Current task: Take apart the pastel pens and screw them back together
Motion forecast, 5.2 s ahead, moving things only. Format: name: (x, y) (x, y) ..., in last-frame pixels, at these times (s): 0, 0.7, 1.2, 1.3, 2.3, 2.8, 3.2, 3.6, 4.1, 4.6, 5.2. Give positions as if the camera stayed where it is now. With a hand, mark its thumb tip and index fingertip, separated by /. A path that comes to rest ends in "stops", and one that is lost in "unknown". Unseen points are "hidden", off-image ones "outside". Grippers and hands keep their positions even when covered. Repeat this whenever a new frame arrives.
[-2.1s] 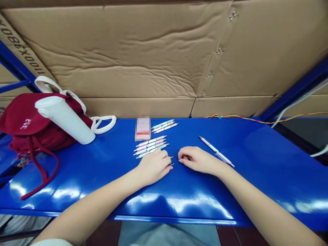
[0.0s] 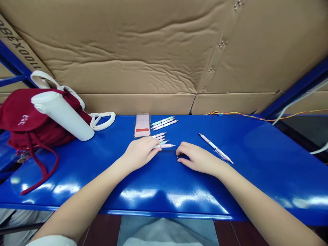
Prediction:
pink and white pen: (161, 146) (163, 150) (162, 150) (162, 150) (163, 151) (163, 151) (163, 152) (163, 151) (199, 148) (204, 148) (211, 148)
mint green and white pen: (163, 142) (163, 142) (163, 142) (163, 142) (163, 142) (163, 142) (163, 142) (163, 142) (163, 142) (155, 147) (163, 151)
small metal pen tip: (178, 158) (175, 150) hidden hidden hidden hidden hidden hidden hidden hidden hidden
left hand: (159, 148)/(158, 145) (161, 152)/(160, 150) (162, 152)/(160, 149) (162, 152)/(160, 150) (162, 153)/(161, 151) (162, 152)/(161, 151) (162, 153)/(161, 151) (163, 152)/(163, 150) (164, 155)/(162, 153) (157, 150)/(157, 146) (163, 154)/(162, 150)
right hand: (180, 159)/(179, 157) (176, 151)/(176, 152) (175, 149)/(174, 152) (174, 149)/(173, 154) (174, 153)/(173, 153) (176, 153)/(175, 153) (174, 153)/(175, 159) (176, 151)/(174, 154) (199, 125)/(199, 130) (193, 135)/(195, 134) (173, 151)/(172, 152)

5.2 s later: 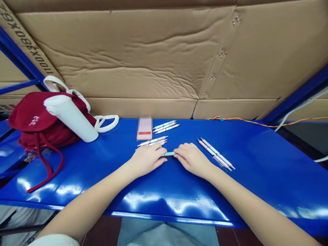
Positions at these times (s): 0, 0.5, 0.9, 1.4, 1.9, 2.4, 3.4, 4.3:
right hand: (175, 155)/(174, 156) (175, 156)/(175, 159) (175, 155)/(176, 158) (176, 154)/(176, 157) (176, 160)/(174, 165) (176, 156)/(174, 158) stops

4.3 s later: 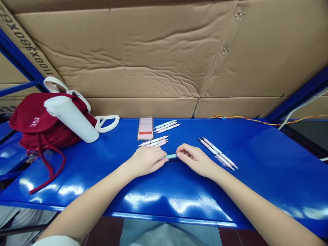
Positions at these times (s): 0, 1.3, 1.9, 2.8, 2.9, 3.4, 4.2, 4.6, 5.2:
mint green and white pen: (168, 157) (170, 154) (162, 156) (164, 151) (164, 151) (164, 152) (164, 151) (162, 148) (164, 151)
small metal pen tip: hidden hidden hidden (178, 167) (178, 167) (178, 167) (178, 167) (179, 160) (180, 148)
left hand: (167, 159)/(165, 159) (171, 161)/(168, 161) (165, 162)/(160, 156) (161, 153)/(161, 150) (162, 153)/(161, 151) (162, 154)/(161, 152) (163, 154)/(161, 153) (160, 150)/(159, 149) (162, 154)/(162, 152)
right hand: (177, 154)/(178, 157) (172, 158)/(172, 163) (175, 164)/(170, 162) (185, 148)/(182, 150) (185, 149)/(182, 151) (185, 149)/(182, 152) (179, 156)/(177, 144) (179, 165)/(176, 169) (181, 148)/(182, 147)

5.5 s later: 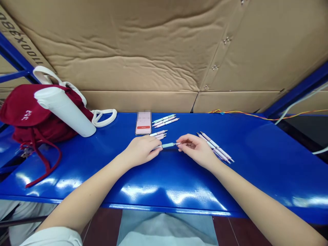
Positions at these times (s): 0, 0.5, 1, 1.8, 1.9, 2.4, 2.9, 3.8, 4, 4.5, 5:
mint green and white pen: (162, 146) (164, 146) (164, 148) (164, 148) (164, 147) (165, 148) (203, 149) (211, 150) (211, 150) (203, 157) hidden
pink and white pen: (161, 137) (161, 137) (161, 137) (161, 137) (161, 137) (161, 137) (159, 138) (165, 147) stops
right hand: (178, 145)/(178, 143) (177, 146)/(176, 146) (177, 146)/(178, 151) (175, 148)/(176, 148) (176, 147)/(177, 151) (178, 145)/(178, 150) (196, 126)/(198, 130) (175, 147)/(174, 148) (174, 149)/(175, 151) (191, 144)/(195, 141) (181, 145)/(181, 143)

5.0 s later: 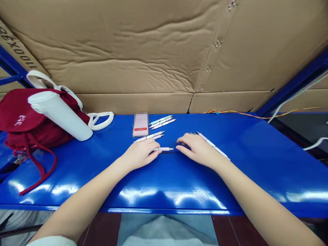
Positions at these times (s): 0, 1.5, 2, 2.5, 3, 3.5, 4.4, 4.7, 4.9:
small metal pen tip: hidden hidden (173, 146) (168, 150) hidden hidden (176, 160) stops
left hand: (160, 150)/(160, 150) (159, 152)/(160, 151) (157, 149)/(157, 150) (158, 151)/(155, 146) (164, 153)/(163, 154) (162, 153)/(157, 148) (156, 146)/(155, 146) stops
right hand: (178, 145)/(178, 143) (172, 148)/(173, 152) (177, 147)/(176, 147) (172, 151)/(171, 151) (169, 153)/(169, 154) (171, 153)/(167, 148) (176, 142)/(173, 143) stops

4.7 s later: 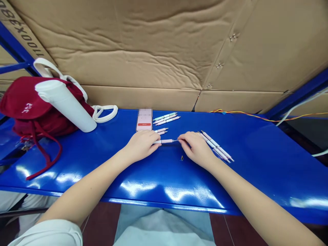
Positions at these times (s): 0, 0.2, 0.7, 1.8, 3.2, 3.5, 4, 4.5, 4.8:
small metal pen tip: (182, 158) (182, 158) (182, 158) (177, 142) hidden hidden hidden hidden hidden
right hand: (180, 140)/(177, 141) (181, 140)/(178, 142) (182, 143)/(176, 134) (181, 143)/(179, 143) (176, 145)/(177, 151) (176, 147)/(176, 148) (177, 147)/(177, 149) (177, 146)/(176, 148) (176, 147)/(175, 146)

